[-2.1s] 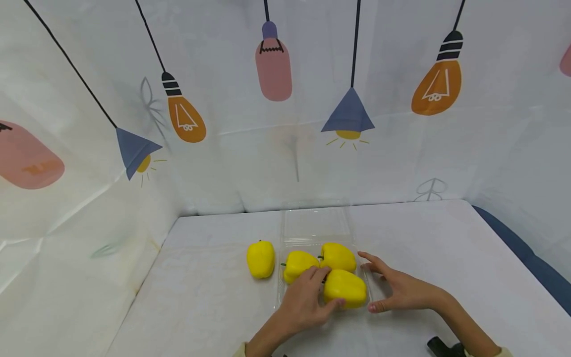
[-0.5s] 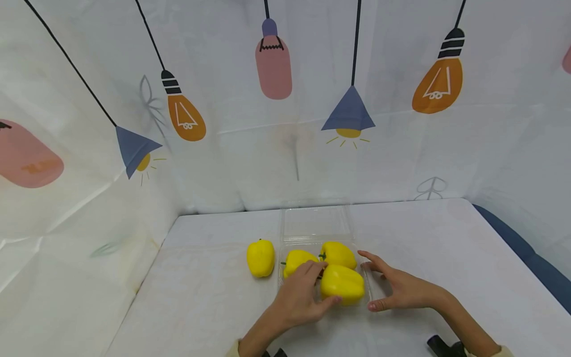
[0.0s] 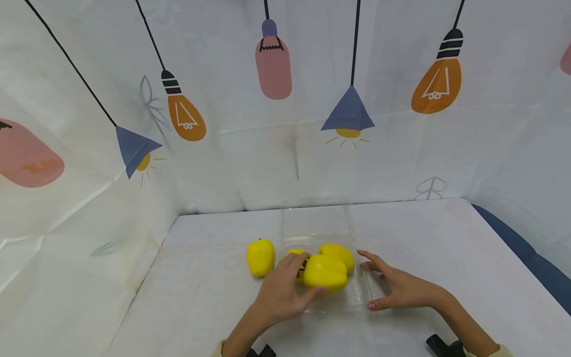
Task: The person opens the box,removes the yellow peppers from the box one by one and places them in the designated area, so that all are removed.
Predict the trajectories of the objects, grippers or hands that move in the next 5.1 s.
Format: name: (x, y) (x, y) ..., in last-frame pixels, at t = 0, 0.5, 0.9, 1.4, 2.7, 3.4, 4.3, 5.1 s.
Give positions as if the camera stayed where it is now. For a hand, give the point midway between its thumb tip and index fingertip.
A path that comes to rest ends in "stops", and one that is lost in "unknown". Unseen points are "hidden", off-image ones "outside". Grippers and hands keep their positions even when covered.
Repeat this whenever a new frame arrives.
yellow bell pepper: (326, 273) (302, 264) (285, 258) (267, 256) (226, 252) (225, 257) stops
left hand: (319, 276) (296, 268) (278, 264) (259, 261) (216, 258) (216, 261) (217, 262) (217, 258)

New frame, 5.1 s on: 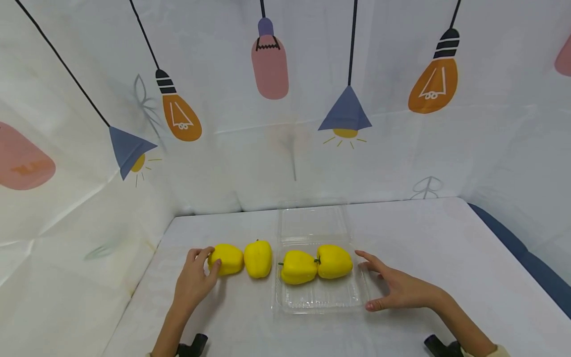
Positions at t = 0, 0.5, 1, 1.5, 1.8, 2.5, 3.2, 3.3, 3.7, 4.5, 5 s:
left hand: (214, 259) (219, 256) (221, 255) (221, 254) (221, 255) (226, 255) (254, 259) (258, 260) (271, 263) (287, 266) (293, 268)

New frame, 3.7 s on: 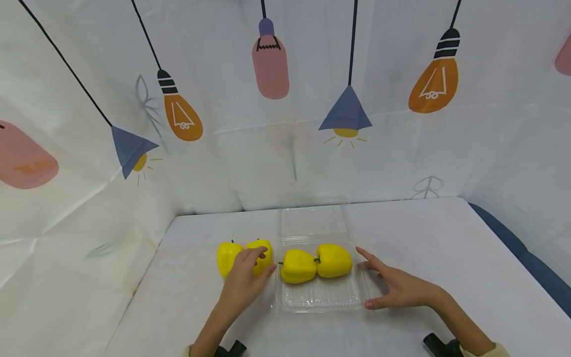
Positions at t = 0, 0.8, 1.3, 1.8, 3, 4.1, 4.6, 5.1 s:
yellow bell pepper: (299, 267) (299, 267) (299, 267) (300, 266) (300, 269) (298, 273) (295, 272) (286, 271)
left hand: (271, 262) (287, 265) (293, 267) (295, 268) (297, 270) (296, 274) (291, 273) (281, 273)

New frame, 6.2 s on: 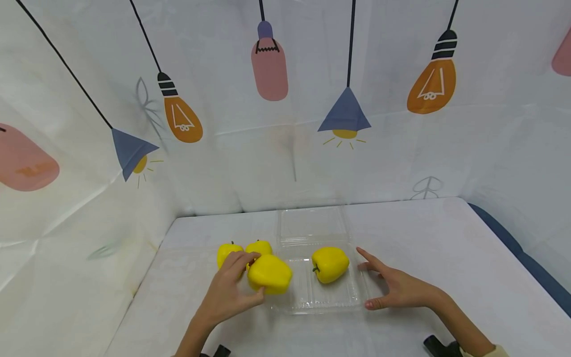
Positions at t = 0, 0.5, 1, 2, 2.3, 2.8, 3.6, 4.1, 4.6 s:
yellow bell pepper: (270, 274) (257, 277) (251, 283) (249, 294) (252, 295) (253, 294) (252, 299) (253, 302) (255, 303)
left hand: (261, 277) (249, 279) (242, 284) (243, 296) (246, 296) stops

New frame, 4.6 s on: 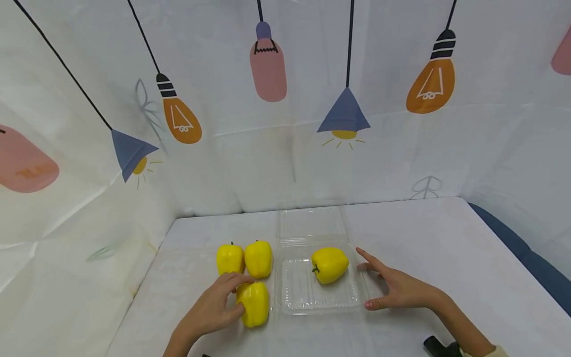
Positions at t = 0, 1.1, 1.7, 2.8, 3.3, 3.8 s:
left hand: (246, 298) (256, 283) (278, 272) (304, 269) (313, 270) (324, 273)

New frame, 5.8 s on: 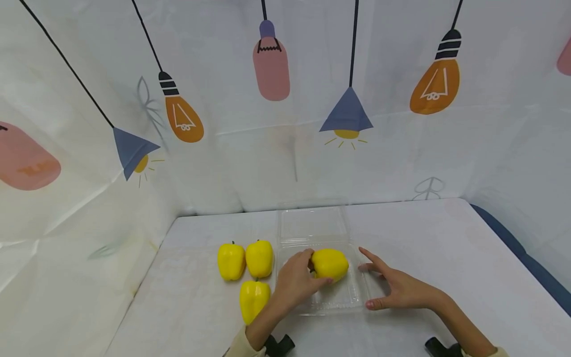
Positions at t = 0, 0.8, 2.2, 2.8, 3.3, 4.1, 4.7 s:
yellow bell pepper: (330, 265) (320, 269) (297, 273) (285, 276) (273, 278) (258, 278) (238, 282)
left hand: (327, 273) (316, 277) (290, 277) (275, 281) (263, 282) (245, 282) (225, 285)

